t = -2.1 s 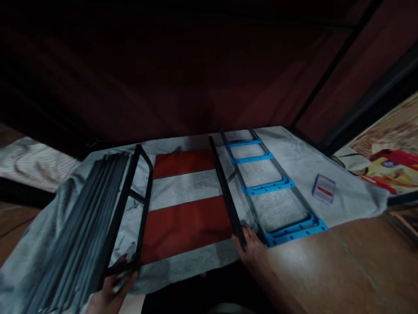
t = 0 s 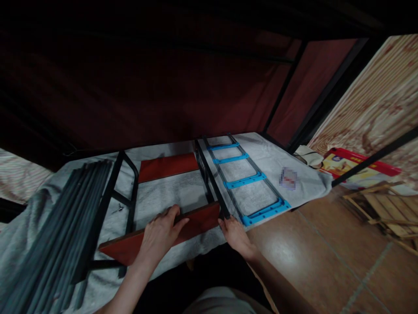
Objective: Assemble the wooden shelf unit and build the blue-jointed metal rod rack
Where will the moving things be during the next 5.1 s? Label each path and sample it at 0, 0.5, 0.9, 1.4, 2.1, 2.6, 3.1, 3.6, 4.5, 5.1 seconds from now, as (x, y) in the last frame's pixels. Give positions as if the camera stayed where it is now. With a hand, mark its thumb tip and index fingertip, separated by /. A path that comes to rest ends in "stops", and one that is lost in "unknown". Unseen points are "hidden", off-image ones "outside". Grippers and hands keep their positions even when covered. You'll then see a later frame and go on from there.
black metal side frame: (111, 209) (111, 209) (111, 209) (111, 209) (112, 213) (110, 213) (101, 220) (103, 221) (100, 216) (96, 218)
reddish-brown wooden shelf board: (167, 234) (162, 245) (163, 243) (168, 241) (171, 241) (157, 248) (142, 254) (140, 257) (129, 268) (124, 271)
small metal screw: hidden hidden hidden hidden hidden hidden hidden (106, 251) (65, 276) (69, 277)
left hand: (184, 219)/(178, 220) (193, 227)/(194, 222) (197, 225)/(199, 219) (182, 240)/(190, 226) (85, 272)/(92, 251) (104, 273)/(90, 254) (73, 293)/(76, 277) (107, 260)/(117, 251) (55, 280)/(69, 264) (65, 278)/(76, 265)
right hand: (220, 220)/(221, 221) (221, 226)/(221, 219) (225, 229)/(224, 218) (201, 230)/(191, 219) (180, 240)/(175, 229) (142, 257)/(123, 244) (105, 280)/(69, 278) (109, 278)/(75, 274) (110, 273)/(78, 269) (105, 276)/(75, 269)

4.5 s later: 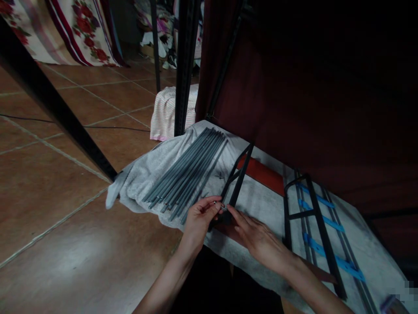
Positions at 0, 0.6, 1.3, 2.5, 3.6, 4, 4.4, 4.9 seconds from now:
reddish-brown wooden shelf board: (269, 249) (268, 249) (281, 253) (283, 253) (282, 256) (277, 255) (272, 254) (271, 251)
small metal screw: (221, 205) (223, 209) (226, 210) (226, 211) (223, 211) (223, 212) (225, 212) (227, 211)
left hand: (221, 204)/(221, 198) (225, 209)/(225, 203) (225, 210)/(227, 203) (228, 212)/(223, 204) (224, 210)/(225, 207) (223, 211)/(226, 210) (223, 211)/(229, 213) (225, 213)/(230, 211)
right hand: (238, 230)/(227, 208) (237, 230)/(227, 206) (237, 224)/(229, 217) (238, 224)/(229, 218) (237, 224)/(226, 214) (237, 224)/(226, 214) (237, 225)/(227, 216) (237, 224)/(229, 217)

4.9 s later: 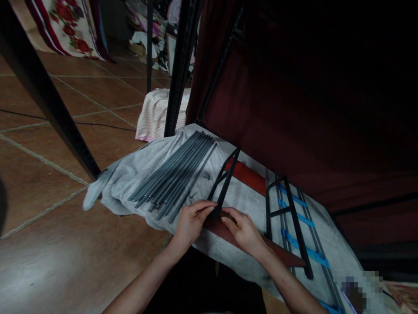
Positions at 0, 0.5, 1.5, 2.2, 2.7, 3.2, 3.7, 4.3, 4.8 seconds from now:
reddish-brown wooden shelf board: (253, 241) (261, 243) (266, 246) stops
left hand: (214, 208)/(218, 206) (215, 207)/(215, 202) (219, 204)/(208, 214) (219, 203)/(209, 213) (221, 207)/(213, 212) (222, 208)/(214, 209) (220, 207)/(215, 204) (222, 209)/(216, 207) (221, 207)/(215, 208)

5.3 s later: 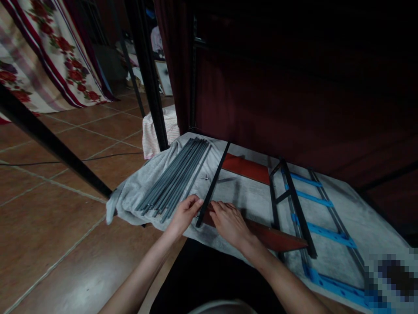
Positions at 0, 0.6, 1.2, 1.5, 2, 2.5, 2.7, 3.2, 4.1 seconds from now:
left hand: (203, 200)/(198, 209) (202, 203)/(201, 209) (202, 204)/(202, 208) (203, 201)/(200, 209) (203, 200)/(201, 207) (202, 203)/(201, 211) (202, 202)/(201, 210) (202, 202)/(202, 210) (196, 219)/(200, 218)
right hand: (213, 212)/(209, 209) (212, 213)/(209, 210) (211, 213)/(208, 209) (211, 212)/(208, 209) (212, 212)/(211, 211) (212, 211)/(210, 213) (212, 211)/(210, 212) (212, 211)/(210, 211) (204, 216)/(199, 205)

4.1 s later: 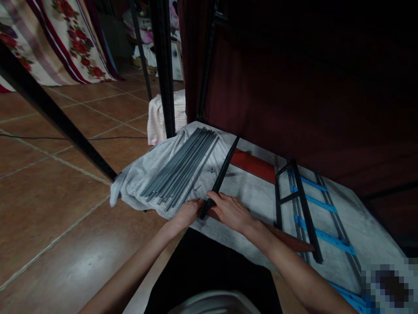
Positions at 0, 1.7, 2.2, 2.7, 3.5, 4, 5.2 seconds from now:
reddish-brown wooden shelf board: (258, 229) (265, 231) stops
right hand: (212, 209)/(207, 197) (220, 204)/(212, 198) stops

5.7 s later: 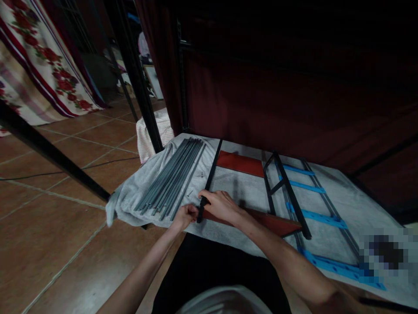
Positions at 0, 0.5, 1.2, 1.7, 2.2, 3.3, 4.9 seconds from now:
black metal side frame: (210, 178) (210, 178) (209, 179) (208, 179) (208, 179) (212, 176) (219, 174)
small metal screw: hidden hidden hidden (198, 201) (198, 200) (192, 191) (181, 180)
left hand: (200, 215)/(197, 214) (201, 214)/(197, 215) (195, 218)/(197, 217) (196, 201)/(200, 200) (198, 201)/(201, 201) (196, 196)/(196, 189) (189, 189)/(185, 186)
right hand: (206, 205)/(199, 199) (207, 205)/(199, 199) (204, 205)/(197, 201) (204, 206)/(198, 198) (203, 205)/(199, 190) (208, 209)/(204, 187) (273, 245)/(263, 233)

